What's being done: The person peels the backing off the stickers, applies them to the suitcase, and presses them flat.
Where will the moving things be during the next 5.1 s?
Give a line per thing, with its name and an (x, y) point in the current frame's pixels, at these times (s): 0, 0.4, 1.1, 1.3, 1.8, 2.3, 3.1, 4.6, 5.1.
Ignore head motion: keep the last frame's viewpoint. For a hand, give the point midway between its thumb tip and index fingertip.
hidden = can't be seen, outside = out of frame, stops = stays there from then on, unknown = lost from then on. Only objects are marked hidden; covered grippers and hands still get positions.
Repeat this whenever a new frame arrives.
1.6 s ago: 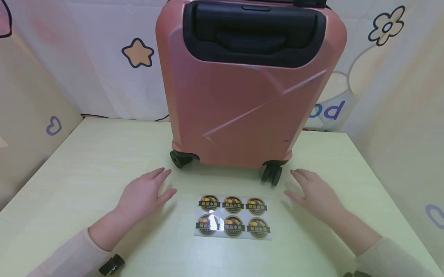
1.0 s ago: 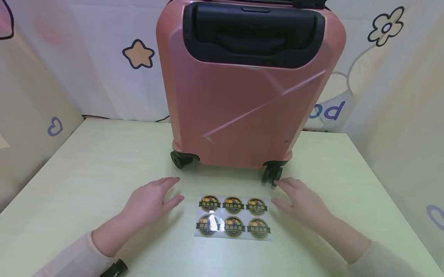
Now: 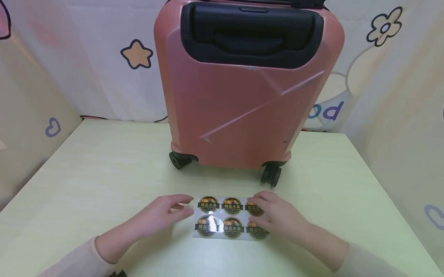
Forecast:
white sticker backing sheet: (232, 217) (232, 217) (233, 216) (234, 215) (235, 214) (235, 212) (235, 209) (237, 207) (239, 208)
round black and gold sticker: (206, 225) (206, 225) (209, 225) (210, 224) (211, 219) (211, 217) (213, 215) (215, 209) (217, 209)
left hand: (198, 200) (199, 201) (200, 200) (200, 197) (199, 194) (204, 200) (212, 212) stops
right hand: (249, 205) (242, 212) (234, 222) (234, 222) unknown

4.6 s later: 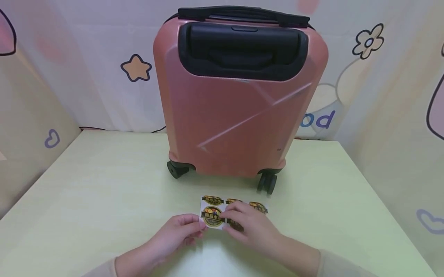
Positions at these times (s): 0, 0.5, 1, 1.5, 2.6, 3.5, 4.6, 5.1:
round black and gold sticker: (212, 216) (214, 216) (215, 216) (215, 215) (215, 215) (216, 212) (222, 207) (227, 205)
right hand: (223, 217) (219, 219) (216, 220) (215, 220) (218, 219) (221, 211) (230, 201) (234, 199)

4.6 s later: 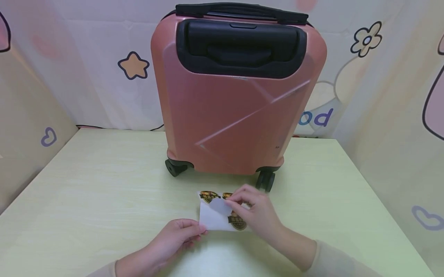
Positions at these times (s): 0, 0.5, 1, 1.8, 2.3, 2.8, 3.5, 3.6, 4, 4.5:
round black and gold sticker: (221, 205) (225, 203) (229, 202) (227, 202) (222, 202) (221, 200) (221, 191) (218, 187) stops
left hand: (210, 222) (209, 224) (205, 225) (207, 202) (218, 198) (218, 199) (212, 190) (210, 187) stops
right hand: (228, 199) (232, 197) (235, 196) (233, 195) (228, 199) (227, 202) (226, 205) (230, 200) (234, 185) (234, 184)

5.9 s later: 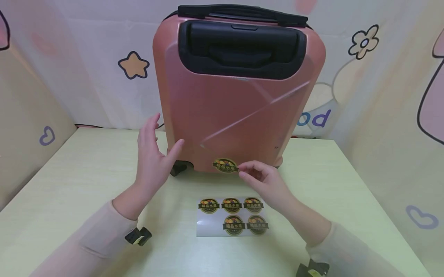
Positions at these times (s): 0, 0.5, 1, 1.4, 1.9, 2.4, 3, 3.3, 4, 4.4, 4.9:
round black and gold sticker: (225, 165) (226, 158) (223, 143) (217, 126) (198, 104) (192, 94) (184, 91) stops
left hand: (177, 128) (180, 107) (183, 101) (183, 102) (176, 94) (175, 88) (175, 84) (175, 82) (176, 79) (173, 80) (169, 78)
right hand: (239, 171) (240, 168) (238, 156) (233, 142) (217, 120) (210, 109) (204, 107) stops

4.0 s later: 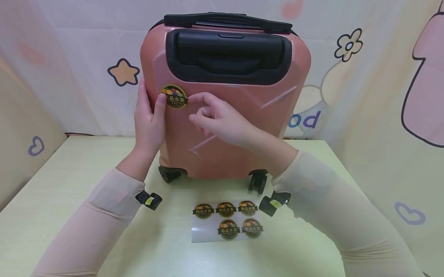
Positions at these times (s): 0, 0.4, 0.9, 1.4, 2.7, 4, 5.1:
left hand: (166, 86) (163, 87) (159, 85) (161, 81) (159, 75) (186, 112) (191, 103)
right hand: (194, 113) (193, 113) (193, 113) (194, 114) (228, 88) unknown

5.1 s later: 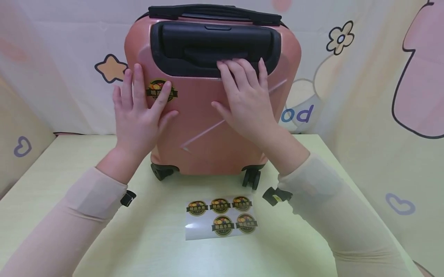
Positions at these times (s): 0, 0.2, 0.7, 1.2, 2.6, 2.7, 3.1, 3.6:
left hand: (180, 99) (180, 101) (181, 109) (164, 77) (149, 82) (149, 81) (158, 78) (146, 73)

